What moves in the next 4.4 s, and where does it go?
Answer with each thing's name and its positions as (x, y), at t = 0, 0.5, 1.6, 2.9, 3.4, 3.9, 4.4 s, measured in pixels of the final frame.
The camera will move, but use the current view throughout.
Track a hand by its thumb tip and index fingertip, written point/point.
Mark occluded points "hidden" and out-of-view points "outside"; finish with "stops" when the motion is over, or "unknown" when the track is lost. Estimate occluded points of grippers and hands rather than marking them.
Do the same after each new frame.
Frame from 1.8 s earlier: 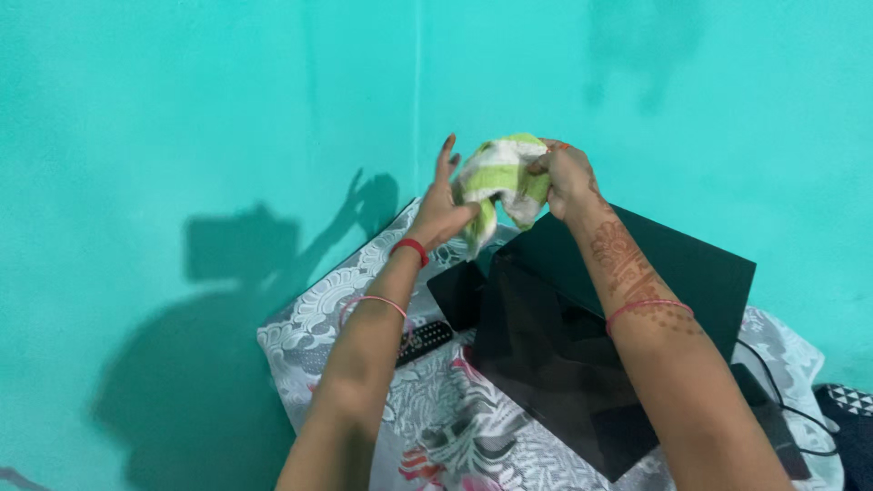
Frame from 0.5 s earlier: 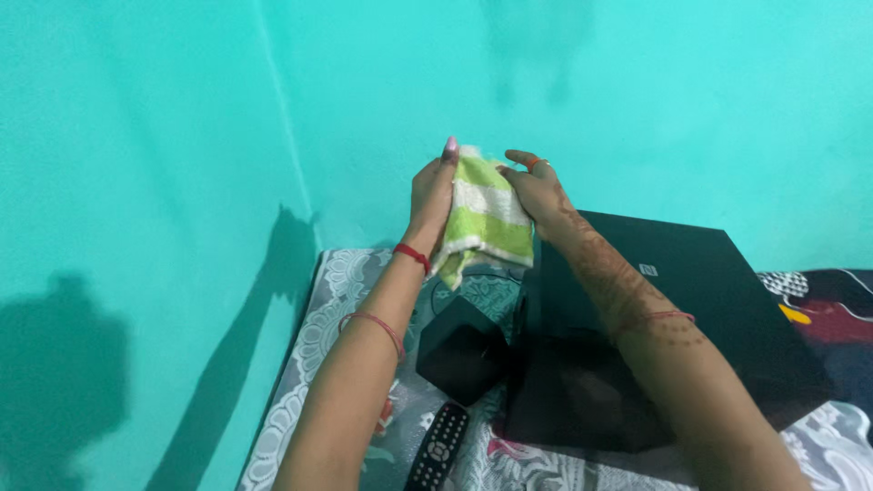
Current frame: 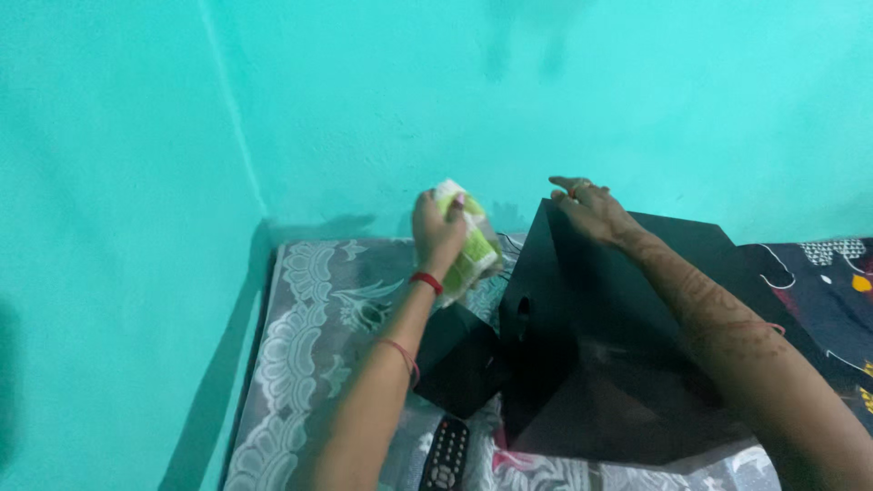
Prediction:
green and white striped cloth: (468, 243) (504, 243) (524, 265) (527, 305) (531, 333) (535, 351) (536, 363)
left hand: (459, 196)/(442, 195) (503, 213)/(488, 199) (525, 223)/(525, 206) (534, 266)/(547, 244) (541, 291)/(552, 267) (541, 314)/(549, 282) (572, 362)/(560, 320)
right hand: (559, 191)/(558, 182) (545, 214)/(546, 196) (563, 210)/(553, 200) (552, 218)/(548, 202) (549, 232)/(532, 213) (564, 282)/(542, 252) (565, 299)/(537, 257)

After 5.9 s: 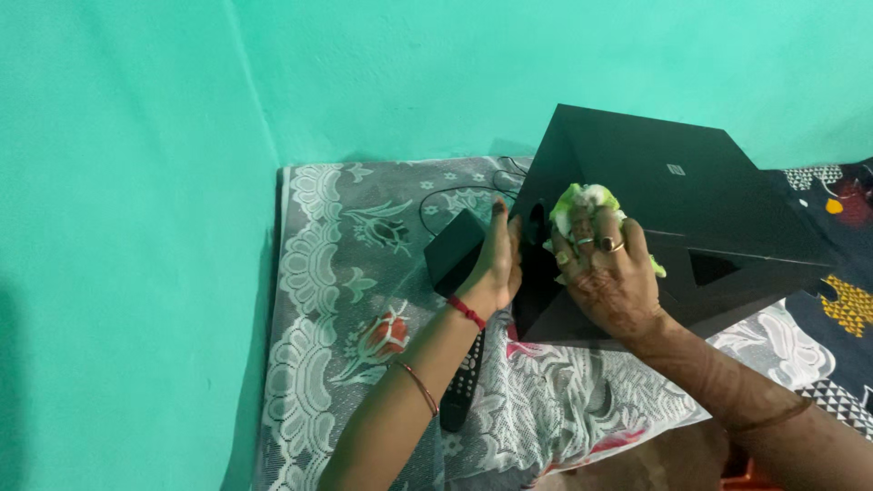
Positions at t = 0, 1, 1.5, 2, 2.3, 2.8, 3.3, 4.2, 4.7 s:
green and white striped cloth: (589, 218) (538, 309) (528, 273) (552, 219) (555, 195) (574, 145) (576, 129) (542, 170) (536, 190)
small black cube speaker: (457, 255) (457, 255) (459, 274) (472, 269) (457, 258) (432, 251) stops
left hand: (496, 204)/(537, 210) (482, 228)/(504, 244) (498, 265)/(493, 218) (498, 271)/(481, 215) (485, 259)/(455, 200) (501, 192)/(502, 192) (475, 176)/(482, 186) (472, 188)/(479, 188) (466, 187)/(476, 195)
right hand: (566, 256)/(558, 226) (517, 348)/(507, 321) (524, 303)/(511, 273) (510, 234)/(512, 215) (519, 210)/(513, 176) (540, 143)/(555, 114) (541, 141)/(559, 121) (509, 184)/(525, 168) (522, 205)/(522, 193)

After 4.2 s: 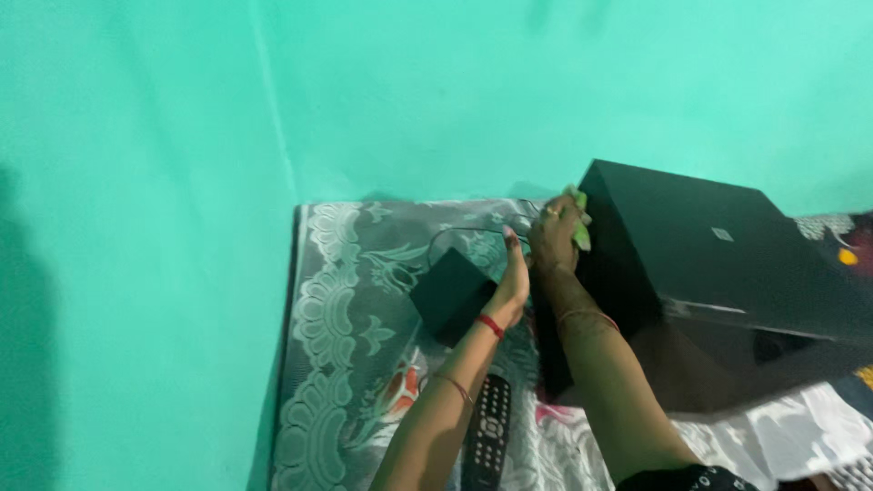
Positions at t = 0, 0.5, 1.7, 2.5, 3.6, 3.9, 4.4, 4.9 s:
green and white striped cloth: (577, 218) (569, 238) (565, 298) (576, 290) (574, 218) (582, 232) (594, 246) (613, 263)
left hand: (507, 236)/(511, 233) (500, 234)/(507, 240) (507, 237)/(501, 229) (523, 242)/(531, 234) (574, 220)/(575, 165) (584, 232)/(598, 176) (592, 258)/(615, 207) (649, 295)/(632, 230)
right hand: (542, 231)/(559, 215) (553, 252)/(553, 240) (531, 306)/(537, 296) (549, 303)/(551, 279) (643, 195)/(634, 168) (644, 201)/(637, 175) (628, 217)/(611, 193) (635, 211)/(612, 198)

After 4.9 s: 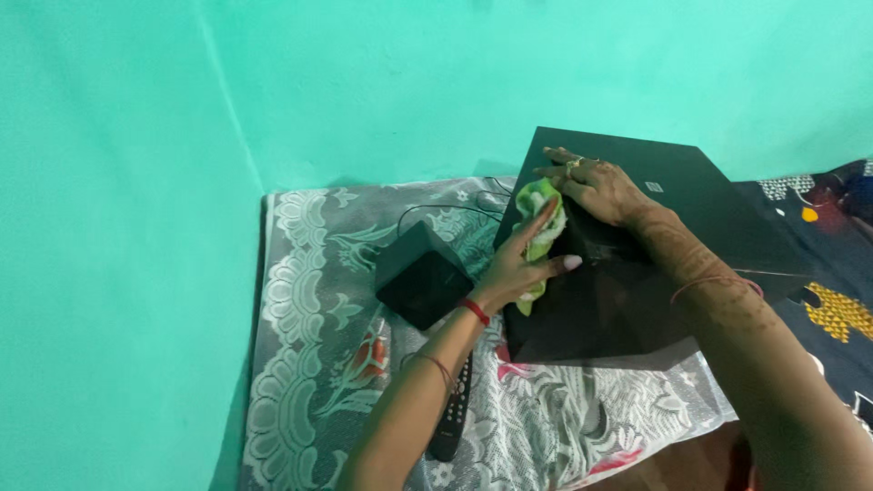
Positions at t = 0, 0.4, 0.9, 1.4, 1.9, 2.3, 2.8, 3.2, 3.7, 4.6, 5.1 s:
green and white striped cloth: (539, 229) (543, 248) (538, 273) (530, 280) (517, 288) (509, 311) (516, 289) (508, 245) (508, 224) (500, 259) (502, 310)
left hand: (571, 256)/(555, 196) (577, 299)/(559, 235) (554, 296)/(546, 267) (536, 299)/(531, 253) (526, 301)/(533, 285) (518, 314)/(521, 302) (517, 243)/(519, 233) (522, 206)/(516, 202) (519, 203)/(524, 195) (506, 221)/(512, 223) (500, 251)/(500, 265)
right hand: (559, 179)/(539, 168) (555, 182)/(535, 172) (536, 197)/(531, 171) (543, 231)/(527, 205) (541, 230)/(519, 209) (539, 243)/(517, 222) (539, 209)/(534, 199) (526, 183)/(511, 164) (522, 182)/(500, 158) (524, 189)/(519, 186) (523, 186)/(512, 183)

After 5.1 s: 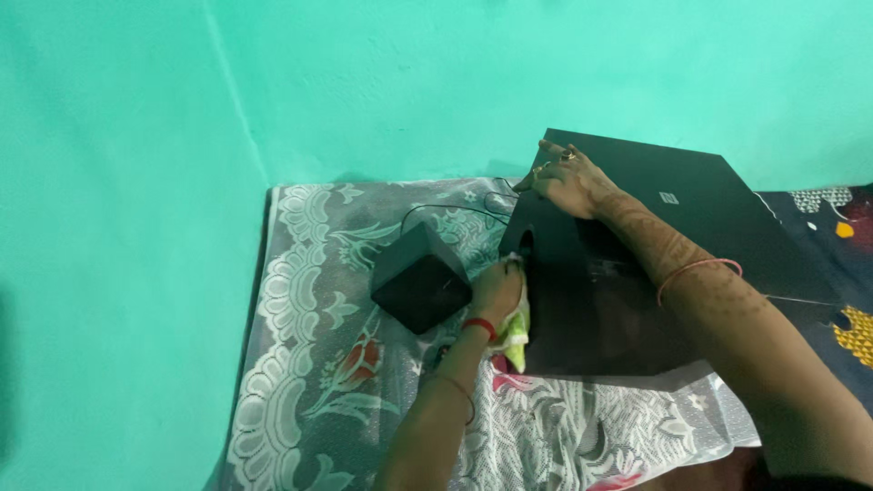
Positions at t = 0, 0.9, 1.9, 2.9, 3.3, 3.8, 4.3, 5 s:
green and white striped cloth: (513, 316) (527, 250) (516, 286) (521, 278) (505, 272) (513, 275) (495, 314) (530, 233)
left hand: (515, 256)/(513, 270) (535, 232)/(537, 215) (510, 236)/(520, 237) (526, 262)/(531, 243) (502, 269)/(505, 245) (517, 266)/(519, 240) (511, 274)/(519, 259) (493, 173)/(512, 165)
right hand: (541, 190)/(531, 187) (533, 189)/(511, 181) (537, 199)/(517, 189) (534, 198)/(522, 188) (538, 192)/(527, 185) (536, 193)/(523, 185) (535, 197)/(526, 194) (523, 237)/(520, 158)

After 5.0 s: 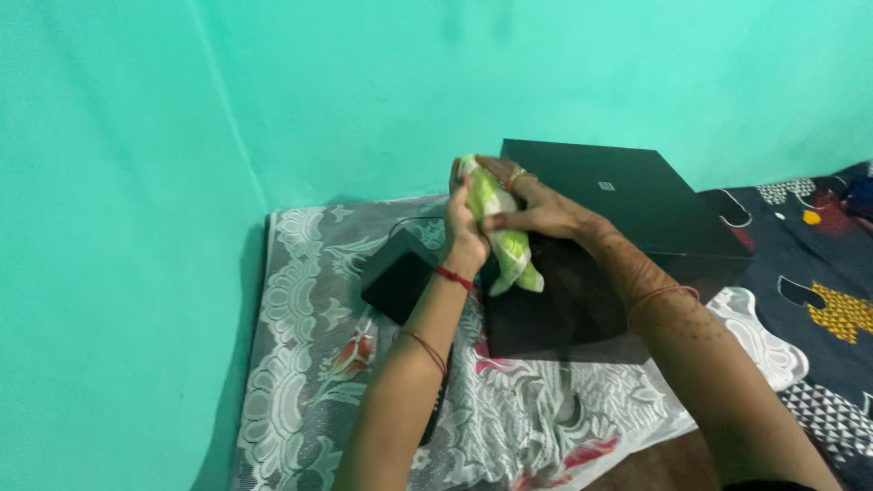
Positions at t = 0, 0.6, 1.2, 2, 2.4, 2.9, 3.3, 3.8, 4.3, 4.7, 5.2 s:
green and white striped cloth: (498, 222) (510, 162) (519, 208) (520, 233) (522, 288) (599, 275) (594, 247) (592, 217) (617, 195) (673, 220) (705, 229)
left hand: (464, 175)/(481, 167) (464, 160)/(464, 140) (459, 213)/(483, 212) (429, 219)/(441, 214) (465, 189)/(479, 166) (537, 180)/(523, 164) (514, 136)/(494, 146) (542, 172)/(540, 144) (555, 184)/(530, 165) (552, 181)/(523, 163) (538, 186)/(491, 170)
right hand: (486, 222)/(481, 158) (509, 170)/(520, 107) (500, 210)/(505, 174) (489, 273)/(499, 252) (481, 333)/(481, 323) (555, 299)/(547, 273) (550, 244)/(529, 210) (550, 202)/(547, 182) (577, 179)/(585, 159) (652, 200)/(657, 176) (713, 200)/(718, 192)

